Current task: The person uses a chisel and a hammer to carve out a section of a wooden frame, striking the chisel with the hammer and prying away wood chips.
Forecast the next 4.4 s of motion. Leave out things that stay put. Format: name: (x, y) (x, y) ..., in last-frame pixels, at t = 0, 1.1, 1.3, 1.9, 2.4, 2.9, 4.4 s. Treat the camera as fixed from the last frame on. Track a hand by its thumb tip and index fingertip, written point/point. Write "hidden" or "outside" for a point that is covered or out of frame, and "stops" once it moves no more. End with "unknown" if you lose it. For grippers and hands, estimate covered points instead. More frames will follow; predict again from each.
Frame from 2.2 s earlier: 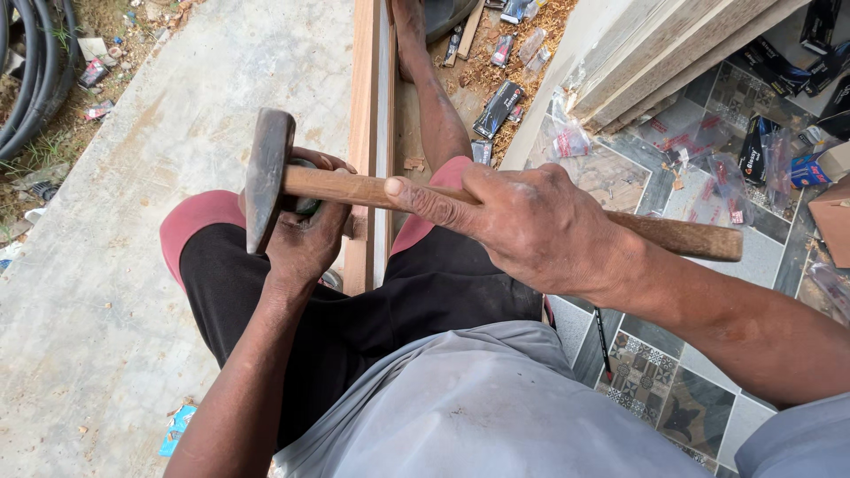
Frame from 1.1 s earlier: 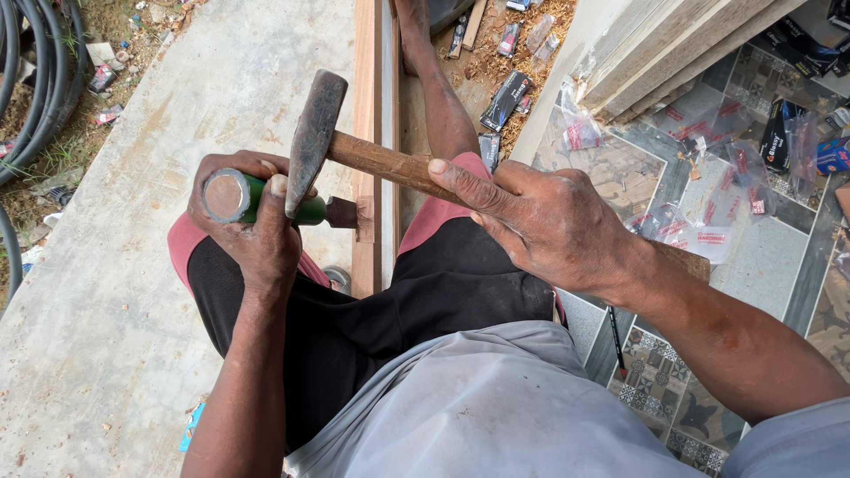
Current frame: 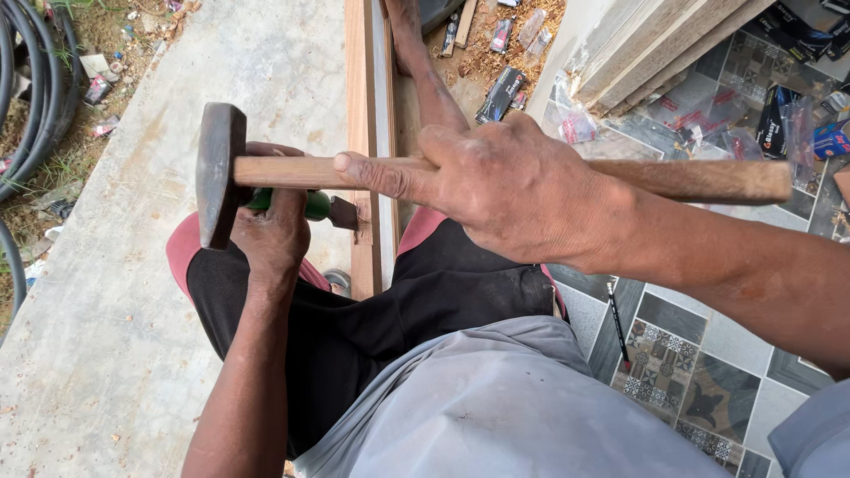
hammer with wooden handle: (385, 175) (432, 145) (429, 149) (385, 152) (430, 135) (489, 134) (453, 128)
chisel with green handle: (309, 204) (318, 208) (323, 207) (318, 199) (327, 202) (339, 200) (321, 198)
left hand: (294, 163)/(283, 156) (297, 165)/(283, 165) (305, 161)/(291, 163) (319, 158)/(305, 158) (358, 177)/(343, 176) (343, 155)/(325, 160) (333, 159)/(321, 159)
right hand: (415, 180)/(335, 134) (477, 208)/(449, 141) (475, 210)/(444, 141) (469, 196)/(430, 152) (487, 197)/(466, 130) (523, 195)/(527, 124) (505, 191)/(512, 115)

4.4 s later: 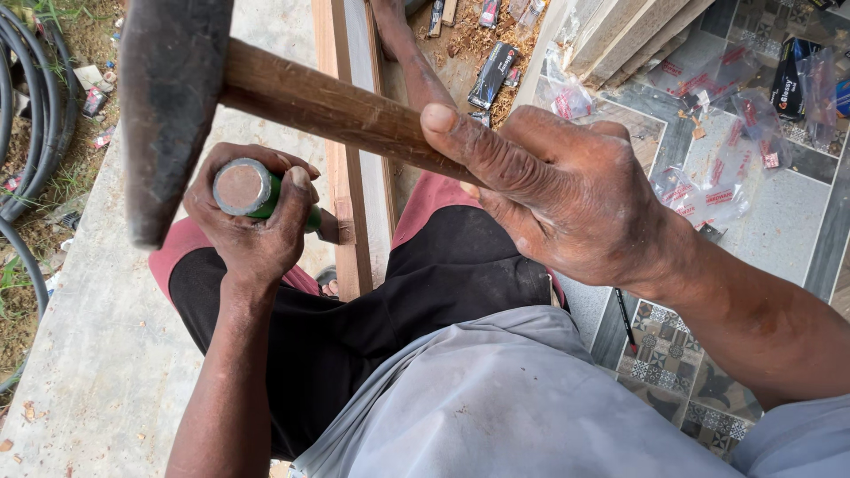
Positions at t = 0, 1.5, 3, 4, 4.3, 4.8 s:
hammer with wooden handle: (392, 130) (403, 176) (494, 199) (359, 15) (382, 35) (392, 37)
chisel with green handle: (286, 208) (286, 230) (302, 145) stops
left hand: (293, 166)/(281, 167) (300, 187)/(269, 190) (303, 64)/(279, 76) (300, 64)/(278, 61) (302, 59)/(287, 63) (302, 65)/(280, 59)
right hand: (470, 189)/(439, 117) (475, 194)/(427, 168) (513, 250)/(513, 190) (429, 51)/(372, 1) (418, 50)/(369, 12) (409, 36)/(374, 8)

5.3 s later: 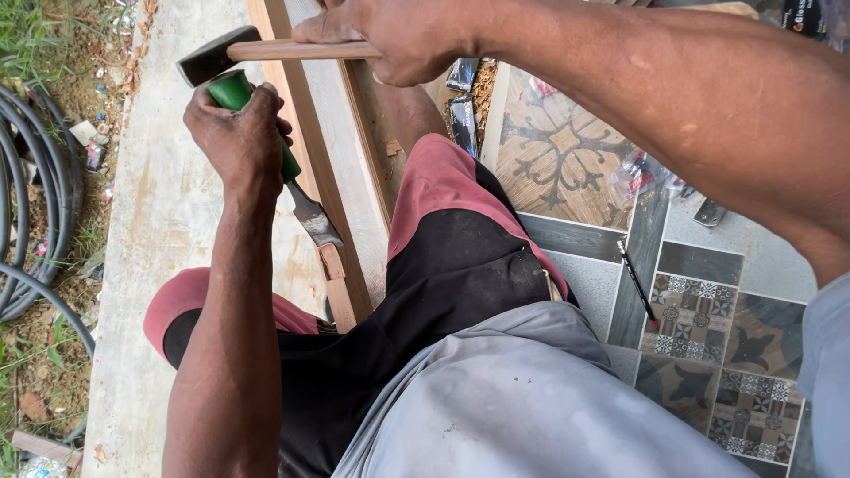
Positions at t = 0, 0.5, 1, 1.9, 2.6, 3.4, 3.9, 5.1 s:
hammer with wooden handle: (352, 50) (356, 60) (387, 31) (278, 54) (326, 66) (330, 55) (333, 48) (356, 35)
chisel with green handle: (284, 162) (298, 158) (278, 164) (281, 165) (280, 164) (285, 165) (285, 172) (278, 180)
left hand: (268, 91)/(251, 92) (285, 90)/(266, 91) (257, 88)/(232, 86) (246, 88)/(227, 89) (249, 93)/(229, 93) (261, 94)/(242, 94) (263, 95)/(246, 99) (248, 102)/(227, 103)
right hand: (371, 47)/(317, 21) (393, 71)/(321, 27) (398, 74)/(356, 1) (342, 85)/(258, 25) (343, 69)/(270, 32) (372, 69)/(291, 27) (366, 68)/(291, 21) (379, 72)/outside

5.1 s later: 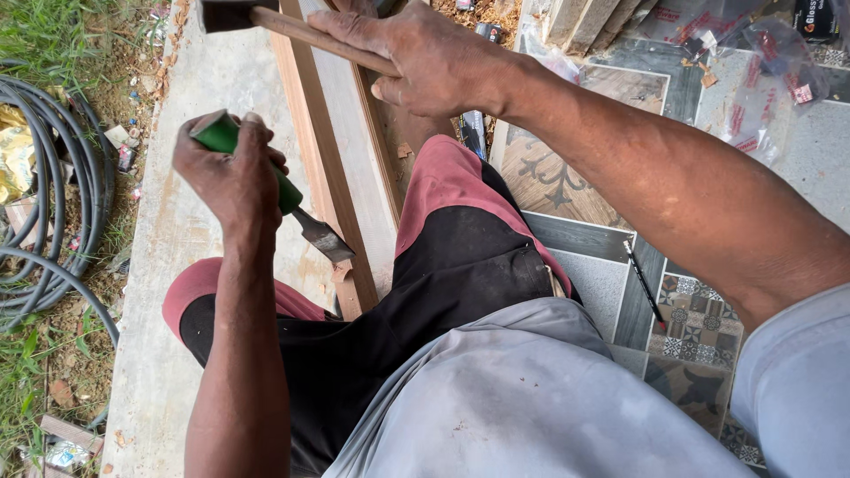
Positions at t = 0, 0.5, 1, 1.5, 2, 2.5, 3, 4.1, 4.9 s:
hammer with wooden handle: (348, 50) (372, 67) (417, 112) (574, 212) (502, 213) stops
chisel with green handle: (279, 190) (277, 189) (209, 195) (189, 247) (177, 245) (176, 242) (178, 240) (180, 248) (169, 256)
left hand: (249, 114)/(228, 115) (248, 117)/(222, 121) (137, 130)/(114, 142) (102, 219)/(105, 228) (84, 256)/(104, 251) (79, 257)/(97, 252) (82, 252)/(100, 246) (78, 253)/(97, 251) (63, 257)/(78, 258)
right hand: (377, 82)/(308, 6) (399, 98)/(350, 26) (456, 151)/(443, 88) (572, 219)/(586, 185) (319, 259)/(295, 245) (328, 257)/(314, 240) (317, 275)/(312, 273) (323, 288)/(327, 284) (358, 197)/(352, 180)

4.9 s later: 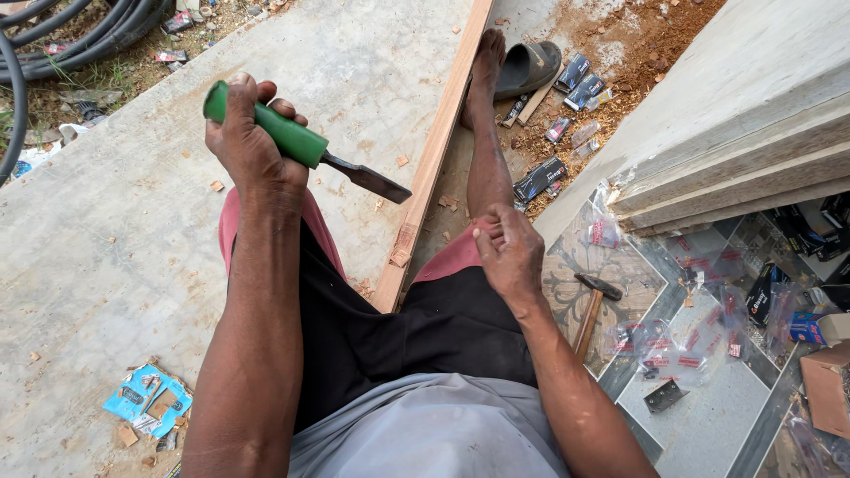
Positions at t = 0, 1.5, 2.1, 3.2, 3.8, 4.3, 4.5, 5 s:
hammer with wooden handle: (588, 323) (585, 330) (587, 320) (608, 314) (716, 213) (736, 208) (706, 220) (699, 228)
chisel with green handle: (308, 149) (456, 211) (484, 212) (427, 224) (406, 215) (433, 209) (440, 194) (435, 211)
left hand: (245, 80)/(241, 87) (480, 231)/(473, 206) (501, 241)/(500, 206) (447, 249)/(448, 229) (432, 235)/(433, 217) (424, 173)/(426, 165) (427, 154)/(418, 149) (449, 189)/(429, 182)
right hand: (472, 228)/(480, 214) (575, 351)/(590, 337) (579, 346)/(590, 331) (593, 329)/(608, 317) (592, 266)/(651, 220) (594, 262)/(651, 207) (583, 265)/(635, 213) (572, 272)/(625, 218)

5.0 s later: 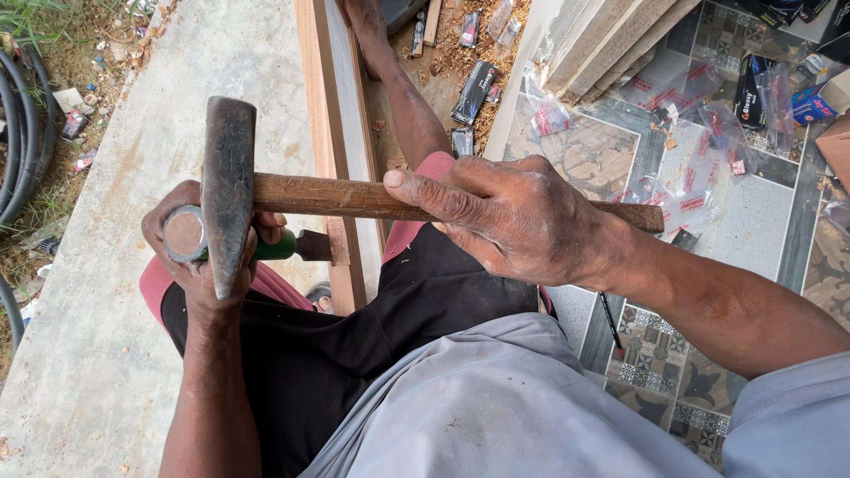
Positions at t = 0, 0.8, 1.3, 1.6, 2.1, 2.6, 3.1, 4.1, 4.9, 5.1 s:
hammer with wooden handle: (372, 199) (400, 218) (403, 178) (412, 174) (425, 159) (421, 87) (368, 82) (358, 83) (382, 27) (340, 48)
chisel with green handle: (266, 243) (295, 249) (284, 222) (284, 215) (309, 179) (297, 172) (298, 172) (283, 176) (288, 177) (291, 181)
left hand: (253, 219)/(247, 214) (294, 218)/(283, 212) (252, 179)/(235, 179) (264, 164)/(242, 161) (321, 113)/(294, 109) (291, 106)/(278, 101) (295, 113)/(283, 104) (281, 117)/(271, 111) (292, 123)/(281, 115) (295, 126)/(286, 119)
right hand: (431, 227)/(388, 175) (426, 222)/(350, 220) (455, 221)/(420, 173) (459, 216)/(428, 162) (476, 205)/(448, 144) (475, 147)/(459, 77) (422, 113)/(356, 56) (416, 113)/(345, 53) (394, 83)/(342, 4) (392, 92)/(325, 20)

